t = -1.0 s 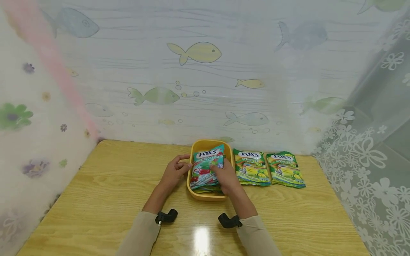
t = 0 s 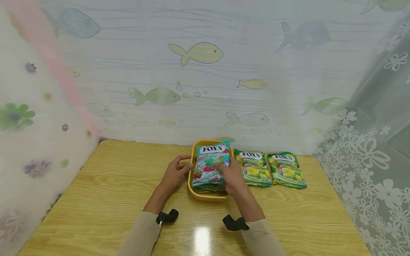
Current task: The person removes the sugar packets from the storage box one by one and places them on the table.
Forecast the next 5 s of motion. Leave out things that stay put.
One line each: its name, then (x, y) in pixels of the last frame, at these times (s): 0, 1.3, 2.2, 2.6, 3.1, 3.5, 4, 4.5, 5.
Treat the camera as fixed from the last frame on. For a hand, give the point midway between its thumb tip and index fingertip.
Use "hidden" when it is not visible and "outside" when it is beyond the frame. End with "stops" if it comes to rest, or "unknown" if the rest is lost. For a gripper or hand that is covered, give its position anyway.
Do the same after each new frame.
teal Fox's Mint Blossom candy packet: (211, 164) (218, 172) (228, 178) (234, 181) (240, 183) (246, 188) (255, 193) (261, 198) (262, 208)
right hand: (218, 159) (225, 166) (233, 173) (238, 175) (244, 178) (249, 181) (259, 183) (266, 184) (267, 192)

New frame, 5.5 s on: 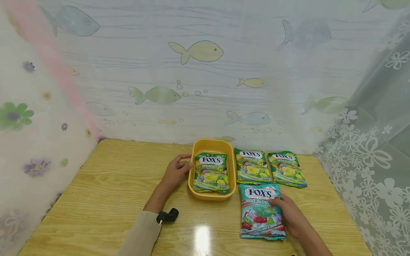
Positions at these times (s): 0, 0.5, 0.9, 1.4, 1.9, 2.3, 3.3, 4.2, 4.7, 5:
right hand: (266, 195) (269, 198) (276, 198) (277, 193) (266, 185) (257, 180) (229, 166) (215, 164) (212, 163) (212, 162)

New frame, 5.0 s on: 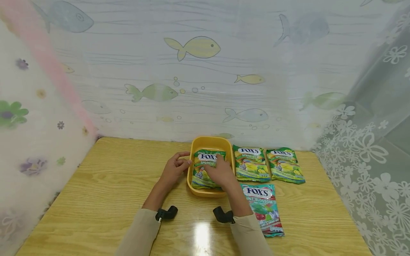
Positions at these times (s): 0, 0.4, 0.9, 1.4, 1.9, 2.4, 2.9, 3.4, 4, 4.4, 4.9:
green and yellow Fox's candy packet: (209, 169) (209, 169) (210, 169) (210, 169) (209, 168) (209, 167) (208, 165) (207, 164) (210, 161) (212, 159) (214, 160)
right hand: (210, 160) (212, 160) (213, 160) (217, 159) (217, 159) (215, 158) (216, 156) (215, 156) (218, 154) (219, 155) (222, 156)

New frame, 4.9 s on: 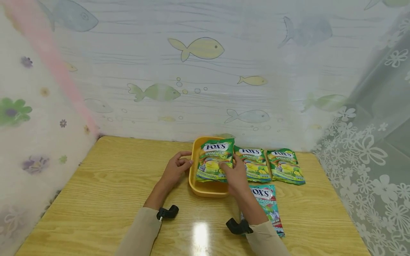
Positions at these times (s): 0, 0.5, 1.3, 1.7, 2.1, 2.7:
green and yellow Fox's candy packet: (215, 160) (218, 160) (226, 164) (231, 165) (237, 166) (250, 171)
right hand: (223, 156) (227, 158) (238, 161) (245, 163) (250, 164) (259, 168)

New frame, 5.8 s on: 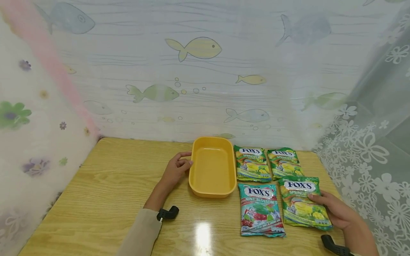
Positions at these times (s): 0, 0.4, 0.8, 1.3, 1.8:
right hand: (305, 191) (309, 193) (312, 195) (313, 198) unknown

